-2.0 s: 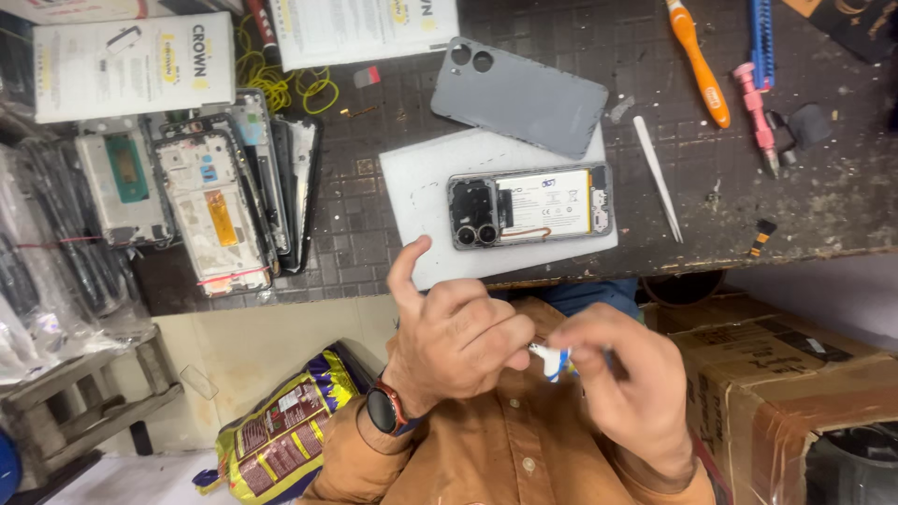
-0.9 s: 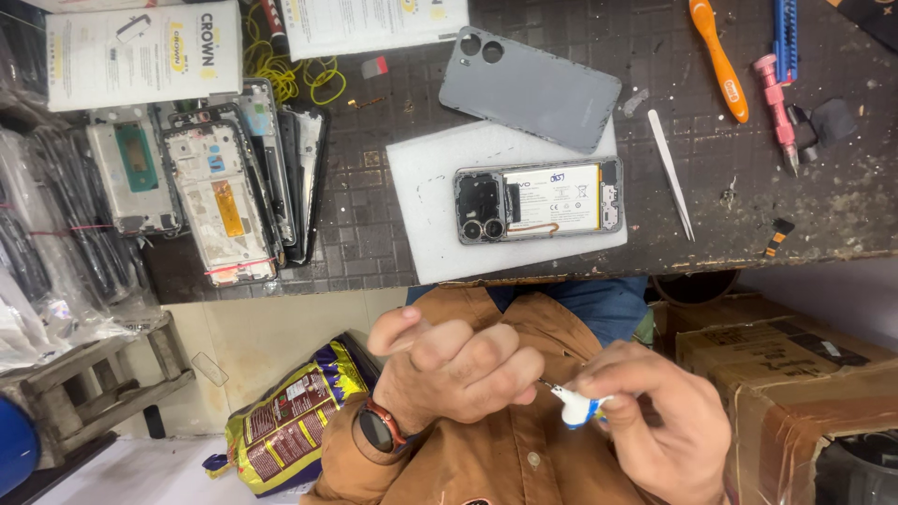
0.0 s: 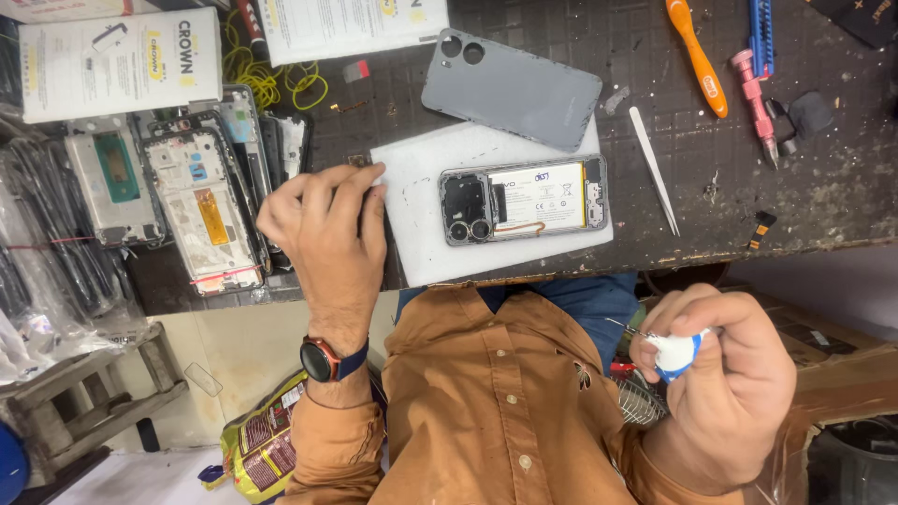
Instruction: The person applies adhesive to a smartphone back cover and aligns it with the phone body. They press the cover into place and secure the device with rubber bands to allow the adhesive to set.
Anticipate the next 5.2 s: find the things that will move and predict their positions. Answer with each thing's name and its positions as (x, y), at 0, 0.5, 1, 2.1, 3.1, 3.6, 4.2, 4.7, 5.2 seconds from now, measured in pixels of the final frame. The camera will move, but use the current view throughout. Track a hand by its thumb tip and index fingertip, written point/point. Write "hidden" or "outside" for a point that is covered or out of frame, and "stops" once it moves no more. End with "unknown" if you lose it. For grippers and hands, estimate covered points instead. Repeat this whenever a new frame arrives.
small blue and white glue tube: (675, 353) (648, 346) (642, 344) (599, 342) (604, 363) (590, 380) (574, 414) (836, 457) (654, 290)
small white glue cap: (377, 181) (371, 186) (413, 215) (398, 174) stops
thin metal pin: (617, 324) (591, 321) (585, 320) (560, 315) (556, 348) (546, 364) (528, 395) (490, 349) (448, 298)
left hand: (382, 187)/(377, 170) (384, 194)/(372, 178) (416, 224)/(409, 206) (543, 309)/(534, 302) (534, 350)/(531, 341) (524, 362)/(507, 358) (501, 388)/(490, 388) (301, 291)/(288, 318) (431, 298)/(420, 299)
right hand: (700, 324)/(675, 337) (668, 317)/(645, 329) (659, 314)/(636, 325) (614, 315)/(600, 315) (616, 336)/(597, 339) (601, 353)/(585, 353) (587, 382)/(568, 387) (696, 401)/(676, 403) (678, 271)/(668, 271)

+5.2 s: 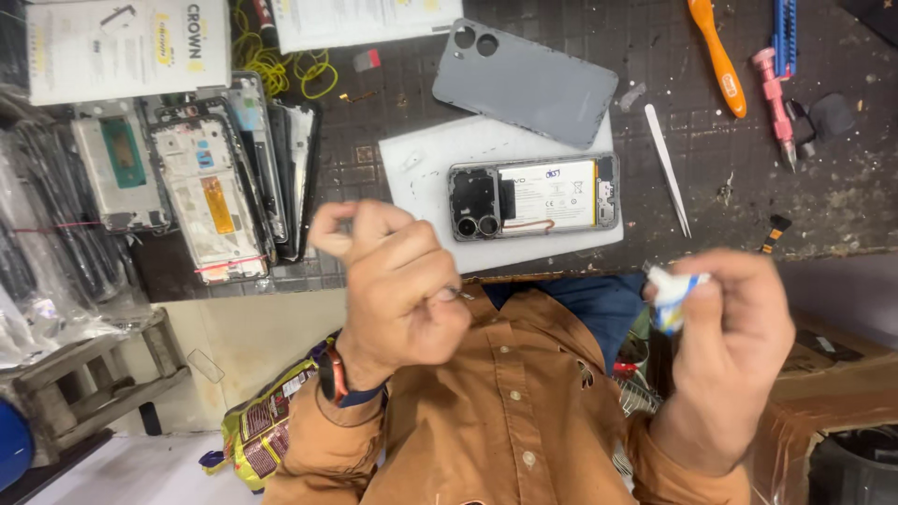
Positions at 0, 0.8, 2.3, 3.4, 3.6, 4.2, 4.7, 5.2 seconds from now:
small blue and white glue tube: (672, 297) (691, 92) stops
thin metal pin: (464, 295) (551, 271) (581, 289) (583, 288) (575, 297) (571, 300) (571, 309) (563, 338)
left hand: (446, 294)/(436, 295) (539, 275)/(525, 274) (544, 292)/(569, 275) (561, 295)/(556, 284) (555, 299)/(551, 300) (553, 300)/(548, 299) (559, 307)/(552, 308) (550, 327)/(549, 340)
right hand: (699, 279)/(688, 278) (558, 271)/(567, 256) (582, 289)/(586, 280) (581, 288)/(575, 283) (572, 295)/(569, 291) (563, 301)/(570, 292) (562, 307)/(576, 300) (554, 319)/(581, 317)

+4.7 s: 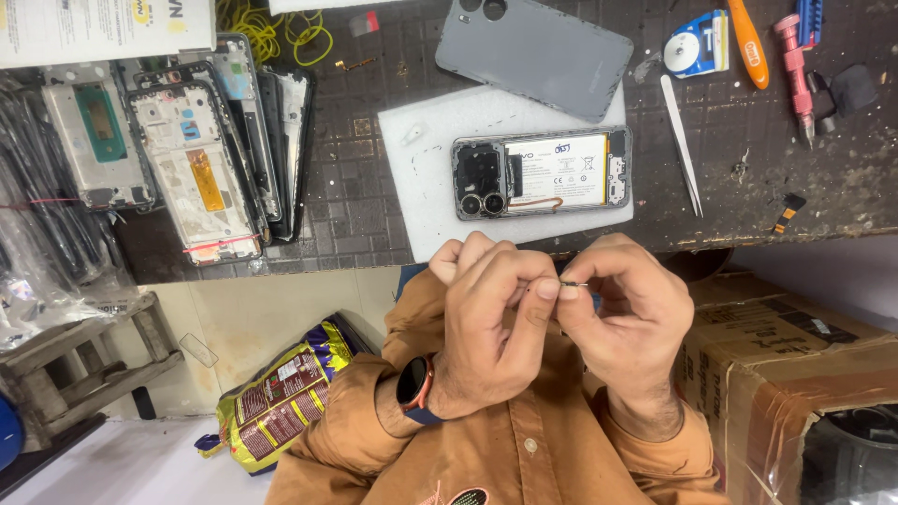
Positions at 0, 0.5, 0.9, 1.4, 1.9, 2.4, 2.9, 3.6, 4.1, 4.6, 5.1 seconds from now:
thin metal pin: (570, 283) (561, 313) (562, 315) (542, 283) (564, 305) (569, 336) (550, 331) (568, 334) (590, 322) (615, 310) (592, 316)
left hand: (557, 281)/(550, 282) (548, 302)/(546, 316) (542, 311)/(538, 313) (519, 294)/(519, 294) (550, 312)/(554, 294) (559, 337)/(549, 336) (543, 338)/(538, 338) (553, 358)/(537, 359) (462, 331)/(444, 336) (618, 320)/(606, 309) (578, 319)/(573, 318)
right hand: (559, 281)/(574, 274) (551, 294)/(580, 291) (661, 284)/(646, 299) (822, 291)/(795, 296) (571, 292)/(580, 289) (574, 313)/(583, 308) (553, 332)/(572, 316) (557, 358)/(581, 337) (803, 353)/(828, 339) (631, 289)/(643, 287) (597, 299)/(617, 301)

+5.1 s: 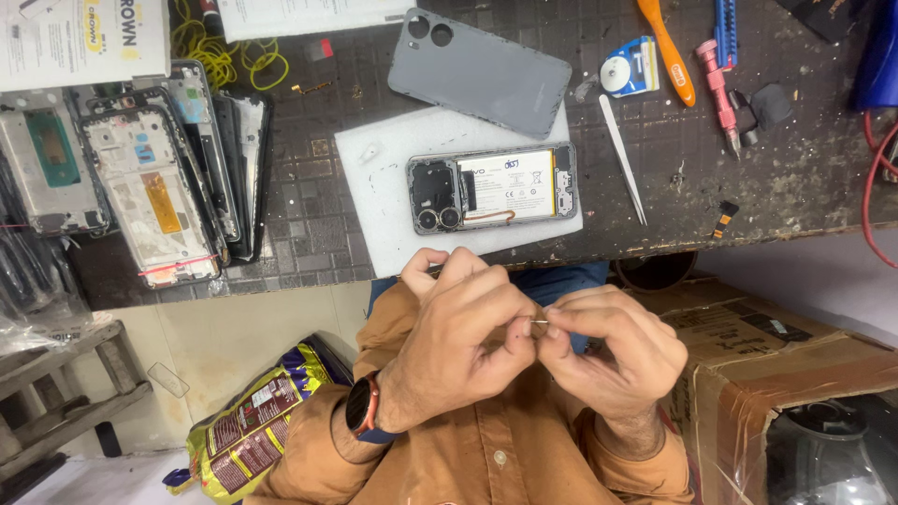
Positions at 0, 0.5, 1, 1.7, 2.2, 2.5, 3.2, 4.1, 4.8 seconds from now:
small white glue cap: (369, 153) (369, 153) (369, 153) (369, 153) (369, 153) (369, 153) hidden (414, 202) (436, 241)
thin metal pin: (540, 323) (534, 320) (528, 336) (463, 320) (481, 303) (501, 313) (513, 277) (519, 223) (458, 271)
left hand: (528, 326)/(523, 325) (520, 328)/(525, 319) (521, 332)/(511, 335) (457, 307)/(445, 318) (458, 303)/(455, 304) (483, 313)/(478, 317) (377, 187)/(355, 150) (415, 215)/(397, 192) (437, 254)/(417, 236)
right hand: (546, 306)/(563, 307) (543, 315)/(563, 313) (536, 333)/(546, 327) (594, 310)/(602, 309) (672, 243)/(701, 232) (512, 315)/(527, 298) (528, 280)/(538, 271) (533, 220)/(539, 220) (468, 272)/(474, 265)

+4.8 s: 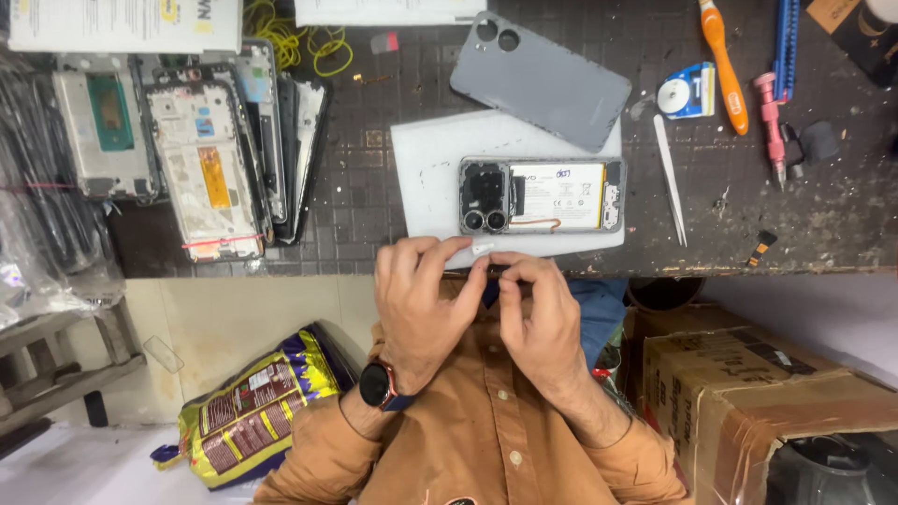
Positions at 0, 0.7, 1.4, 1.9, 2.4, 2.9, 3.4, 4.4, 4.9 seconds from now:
small white glue cap: (481, 247) (482, 279) (513, 281) (517, 285) (525, 288) (531, 288) (526, 284) (530, 281) (535, 281)
thin metal pin: (497, 278) (517, 303) (557, 295) (548, 303) (537, 293) (537, 288) (531, 284) (537, 284) (542, 286)
left hand: (479, 260)/(464, 240) (489, 279)/(480, 266) (511, 284)/(520, 257) (509, 289)/(521, 261) (514, 290)/(530, 260) (519, 290)/(520, 272) (517, 288)/(513, 274) (519, 288)/(510, 278) (522, 287)/(493, 280)
right hand: (505, 280)/(513, 274) (528, 304)/(535, 297) (577, 293)/(573, 288) (565, 302)/(567, 297) (551, 292)/(562, 290) (543, 292)/(563, 288) (539, 293)/(556, 284) (549, 289)/(557, 280) (550, 292)/(558, 280)

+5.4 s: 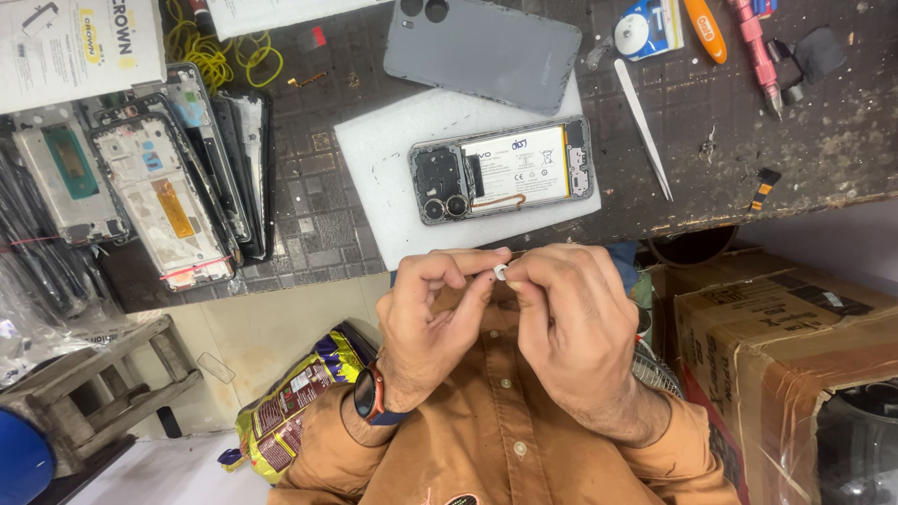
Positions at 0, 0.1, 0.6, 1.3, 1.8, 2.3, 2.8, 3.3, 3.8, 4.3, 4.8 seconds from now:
small white glue cap: (500, 272) (498, 273) (499, 279) (501, 266) (502, 275) (466, 247) (435, 229) (499, 269) stops
thin metal pin: (503, 276) (504, 276) (505, 279) hidden hidden (550, 277) (535, 274) (518, 278) (514, 274) (513, 273) hidden
left hand: (487, 272)/(452, 272) (485, 271)/(450, 273) (482, 272)/(442, 275) (482, 268)/(454, 273) (485, 273)/(487, 255) (461, 241)/(462, 222) (436, 228)/(429, 209) (487, 268)/(486, 249) (492, 274)/(489, 257) (493, 271)/(482, 260) (486, 268)/(487, 259)
right hand: (518, 273)/(525, 265) (520, 272)/(523, 267) (516, 269)/(523, 271) (522, 267)/(520, 256) (528, 255)/(523, 264) (565, 261)/(577, 268) (556, 264)/(569, 263) (529, 282)/(547, 286) (523, 275)/(537, 273) (520, 276)/(528, 274) (524, 274)/(528, 266)

